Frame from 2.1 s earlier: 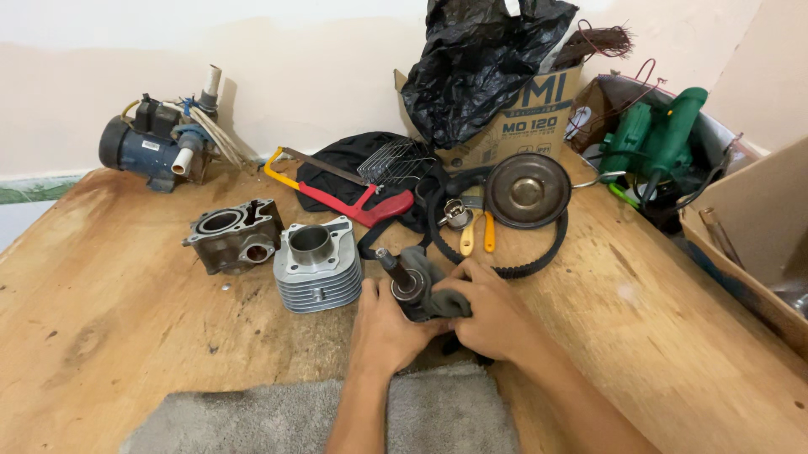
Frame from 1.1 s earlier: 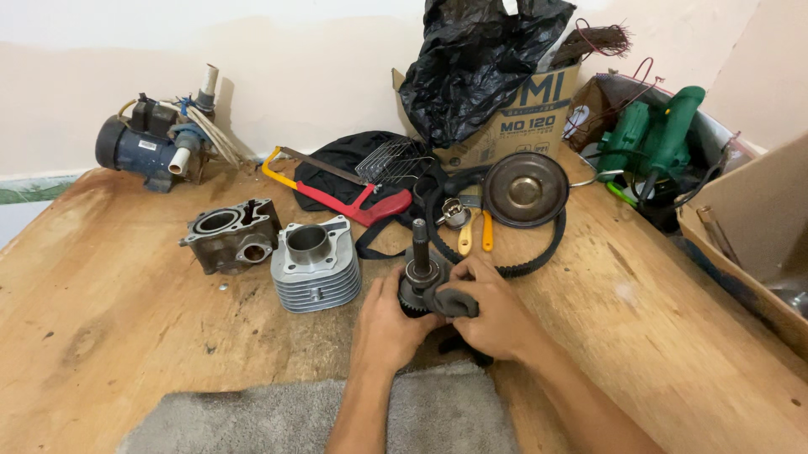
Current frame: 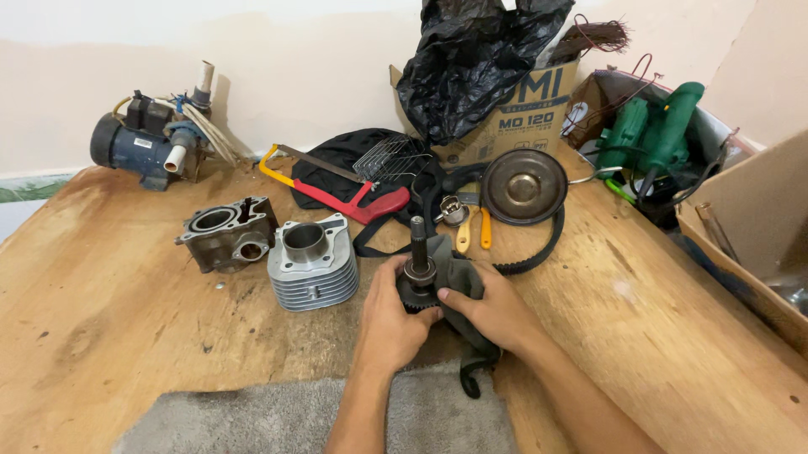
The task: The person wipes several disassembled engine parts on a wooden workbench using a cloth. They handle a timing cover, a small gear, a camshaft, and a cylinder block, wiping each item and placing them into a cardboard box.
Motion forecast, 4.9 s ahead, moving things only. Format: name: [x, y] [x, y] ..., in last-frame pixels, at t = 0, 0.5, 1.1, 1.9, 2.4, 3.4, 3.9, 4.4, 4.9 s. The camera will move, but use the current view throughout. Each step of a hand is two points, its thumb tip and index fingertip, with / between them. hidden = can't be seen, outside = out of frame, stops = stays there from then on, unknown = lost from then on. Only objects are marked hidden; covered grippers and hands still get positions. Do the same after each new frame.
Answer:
dark grey and yellow cloth: [465, 309] [463, 311] [464, 306] [455, 298] [462, 296] [500, 296] [495, 311] [493, 334] [482, 343]
left hand: [439, 311]/[406, 256] [427, 297]/[401, 249] [423, 283]/[395, 251] [416, 318]/[399, 264] [440, 319]/[393, 267] [446, 317]/[393, 275] [446, 316]/[392, 272] [440, 315]/[403, 260] [436, 318]/[405, 259]
right hand: [443, 296]/[449, 273] [440, 294]/[449, 267] [449, 282]/[458, 263] [445, 321]/[444, 263] [457, 304]/[454, 272] [524, 231]/[509, 259] [469, 276]/[485, 252] [466, 299]/[457, 271] [454, 310]/[426, 282]

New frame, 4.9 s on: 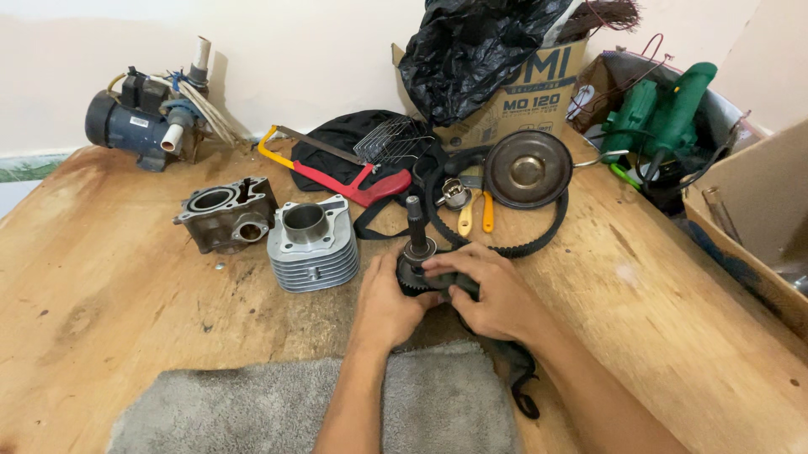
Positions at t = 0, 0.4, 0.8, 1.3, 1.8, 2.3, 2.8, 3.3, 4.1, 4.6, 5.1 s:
metal shaft with gear and bearing: [419, 252] [420, 246] [421, 245] [424, 253] [425, 251] [422, 248] [423, 257] [415, 262] [401, 258] [437, 257] [445, 257]
dark grey and yellow cloth: [486, 325] [435, 293] [432, 290] [497, 341] [500, 347] [502, 344] [492, 316] [487, 306] [475, 330] [498, 329] [500, 328]
left hand: [439, 300]/[408, 242] [420, 291]/[403, 250] [420, 291]/[403, 252] [444, 297]/[410, 253] [445, 297]/[409, 254] [435, 258]/[413, 234] [431, 248]/[409, 239] [409, 238]/[393, 241] [377, 246]/[391, 251] [415, 247]/[430, 255] [447, 262]/[417, 243]
right hand: [457, 292]/[430, 264] [446, 316]/[412, 251] [441, 306]/[414, 256] [464, 278]/[453, 245] [461, 289]/[440, 224] [464, 283]/[445, 232] [466, 261]/[461, 249] [484, 237]/[479, 243] [435, 272]/[448, 238] [482, 244]/[475, 240] [488, 245]/[484, 239]

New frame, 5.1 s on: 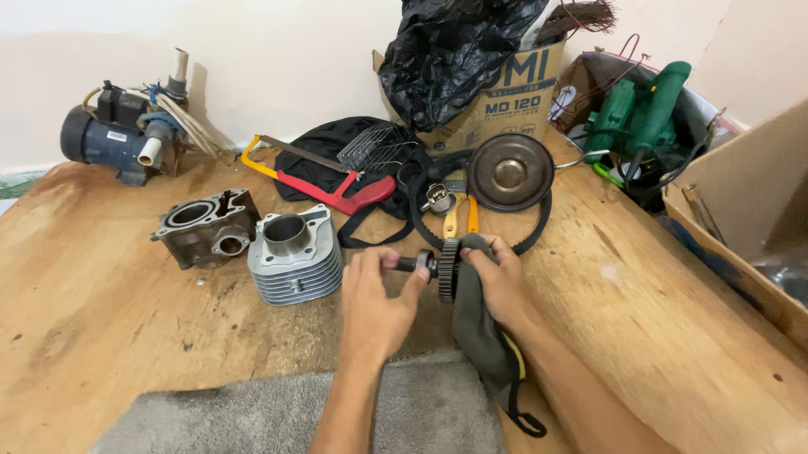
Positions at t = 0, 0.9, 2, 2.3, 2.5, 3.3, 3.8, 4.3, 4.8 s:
metal shaft with gear and bearing: [425, 265] [420, 280] [396, 271] [396, 271] [405, 277] [416, 286] [424, 288] [408, 279] [406, 276]
dark grey and yellow cloth: [484, 334] [465, 326] [465, 349] [466, 364] [465, 370] [470, 344] [477, 344] [478, 343] [476, 358]
left hand: [425, 270]/[395, 253] [408, 300]/[418, 262] [399, 286]/[396, 253] [402, 283]/[399, 256] [399, 295]/[403, 263] [407, 307]/[414, 265] [408, 304]/[414, 269] [395, 298]/[398, 260] [400, 293]/[396, 260]
right hand: [468, 251]/[464, 244] [468, 240]/[458, 234] [449, 299]/[429, 282] [434, 307]/[409, 277] [434, 304]/[416, 271] [468, 281]/[442, 261] [472, 285]/[446, 266] [463, 273]/[455, 281] [430, 272]/[432, 268]

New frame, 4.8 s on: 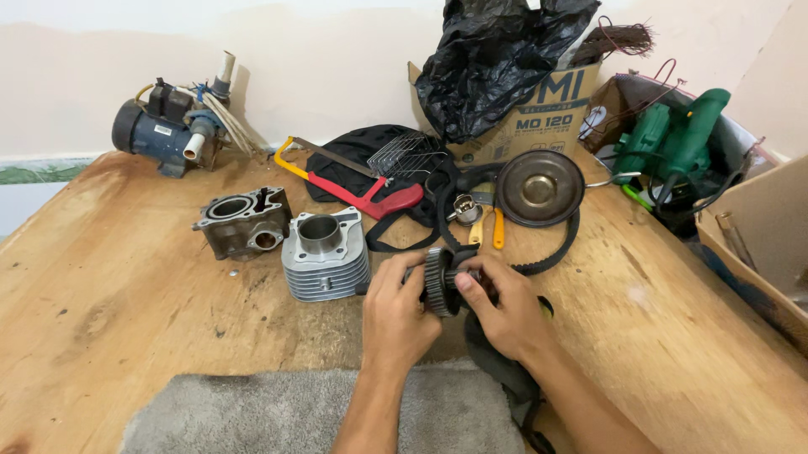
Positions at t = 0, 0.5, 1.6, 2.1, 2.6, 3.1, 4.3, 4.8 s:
metal shaft with gear and bearing: [438, 280] [426, 271] [463, 268] [470, 268] [475, 249] [551, 211] outside outside
left hand: [431, 296]/[431, 263] [415, 292]/[412, 259] [451, 289]/[391, 223] [438, 252]/[403, 217] [421, 225]/[396, 204] [488, 183]/[464, 170] outside outside
right hand: [462, 278]/[463, 274] [477, 266]/[464, 243] [498, 255]/[471, 257] [513, 252]/[473, 259] [508, 235]/[472, 245] [608, 184]/[577, 207] outside outside

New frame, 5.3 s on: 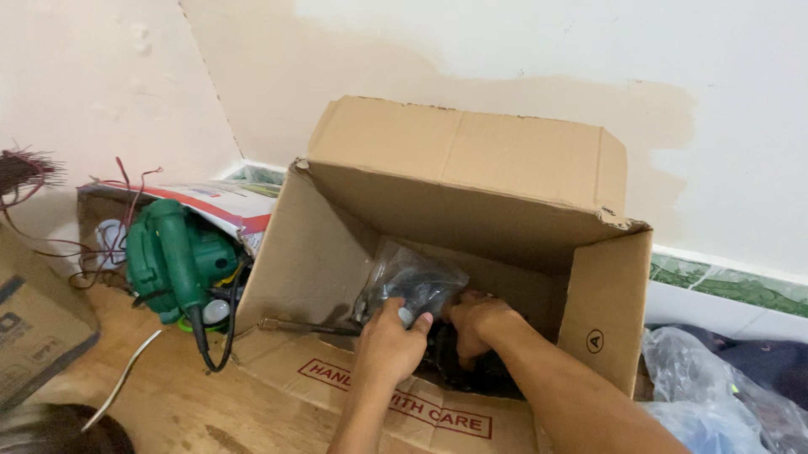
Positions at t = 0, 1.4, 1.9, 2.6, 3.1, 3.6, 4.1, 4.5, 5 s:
left hand: [427, 312]/[400, 298] [130, 352]/[208, 294] outside/[9, 443] outside outside outside unknown
right hand: [470, 370]/[448, 316] [318, 275]/[304, 267] [182, 384]/[165, 371] outside outside outside outside outside outside

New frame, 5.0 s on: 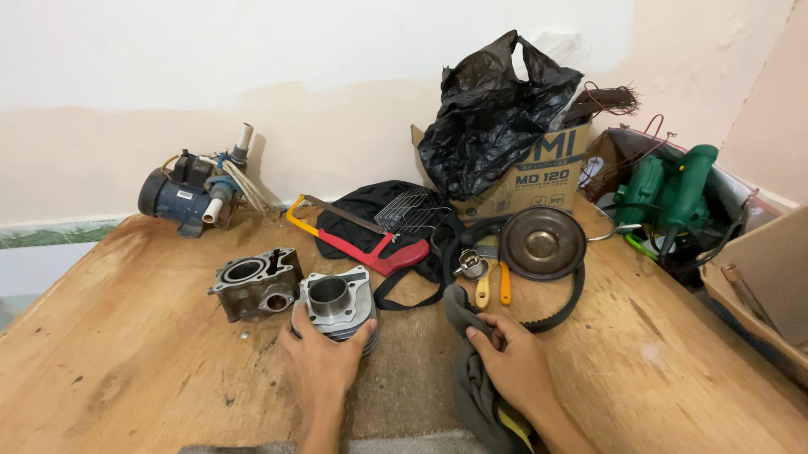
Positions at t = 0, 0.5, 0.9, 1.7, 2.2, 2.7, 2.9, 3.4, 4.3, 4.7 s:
dark grey and yellow cloth: [476, 381] [478, 378] [476, 377] [473, 379] [478, 383] [488, 378] [486, 376] [488, 377] [464, 352] [446, 359]
silver finned cylinder block: [337, 309] [340, 312] [340, 311] [350, 319] [369, 331] [401, 343] [408, 346] [427, 365] [424, 381] [428, 385]
left hand: [371, 323]/[297, 305] [358, 300]/[301, 288] [350, 300]/[306, 289] [356, 310]/[315, 296] [372, 324]/[336, 301] [398, 344]/[381, 305] [405, 349]/[387, 307] [423, 362]/[414, 318] [431, 341]/[414, 330] [410, 366]/[425, 338]
right hand: [472, 332]/[480, 319] [474, 331]/[482, 319] [473, 334]/[480, 320] [470, 335]/[479, 319] [474, 332]/[482, 319] [492, 321]/[500, 311] [493, 322]/[500, 314] [496, 319]/[499, 298] [460, 346]/[471, 315] [466, 358]/[464, 340]

